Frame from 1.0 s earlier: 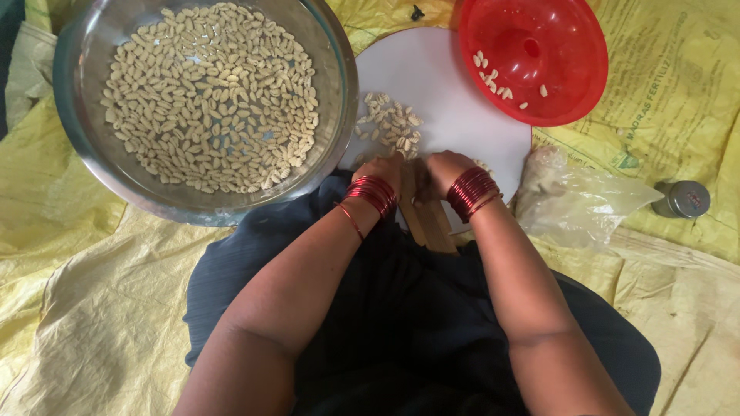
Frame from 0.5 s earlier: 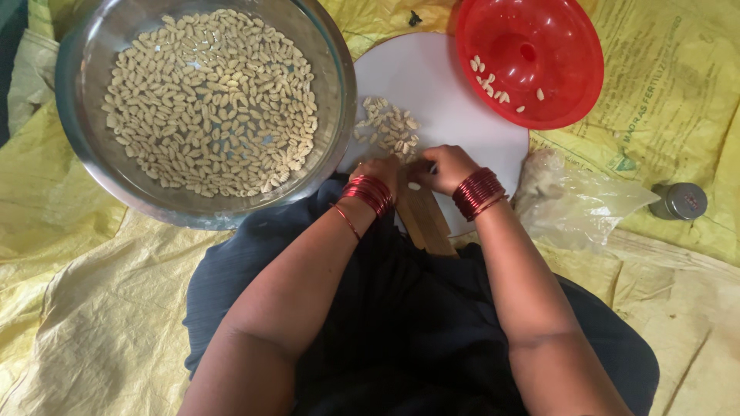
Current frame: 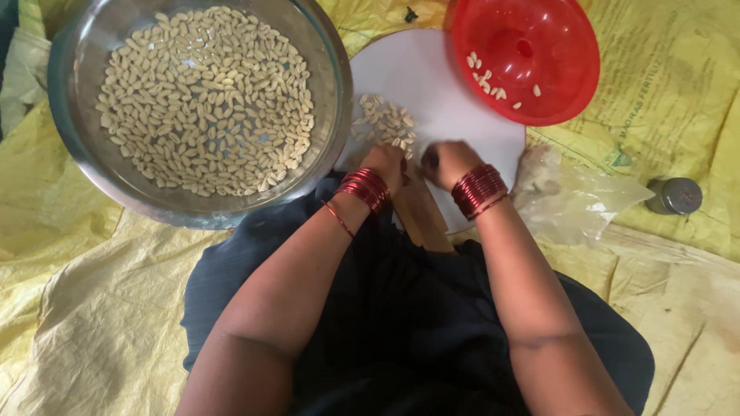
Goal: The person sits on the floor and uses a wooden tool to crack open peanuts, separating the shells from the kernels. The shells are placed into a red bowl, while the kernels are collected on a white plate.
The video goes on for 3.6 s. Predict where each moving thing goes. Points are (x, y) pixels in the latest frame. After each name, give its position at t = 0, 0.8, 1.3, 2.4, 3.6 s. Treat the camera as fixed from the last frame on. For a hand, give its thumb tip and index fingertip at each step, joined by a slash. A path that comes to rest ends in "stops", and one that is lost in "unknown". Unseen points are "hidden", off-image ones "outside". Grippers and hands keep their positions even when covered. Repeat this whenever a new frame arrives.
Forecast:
left hand: (406, 180)/(400, 170) (393, 176)/(392, 171) (414, 183)/(413, 172) (408, 170)/(390, 161) (410, 180)/(382, 156)
right hand: (418, 170)/(426, 164) (446, 200)/(435, 198) (420, 211)/(419, 201) (421, 217)/(424, 208) (431, 218)/(447, 175)

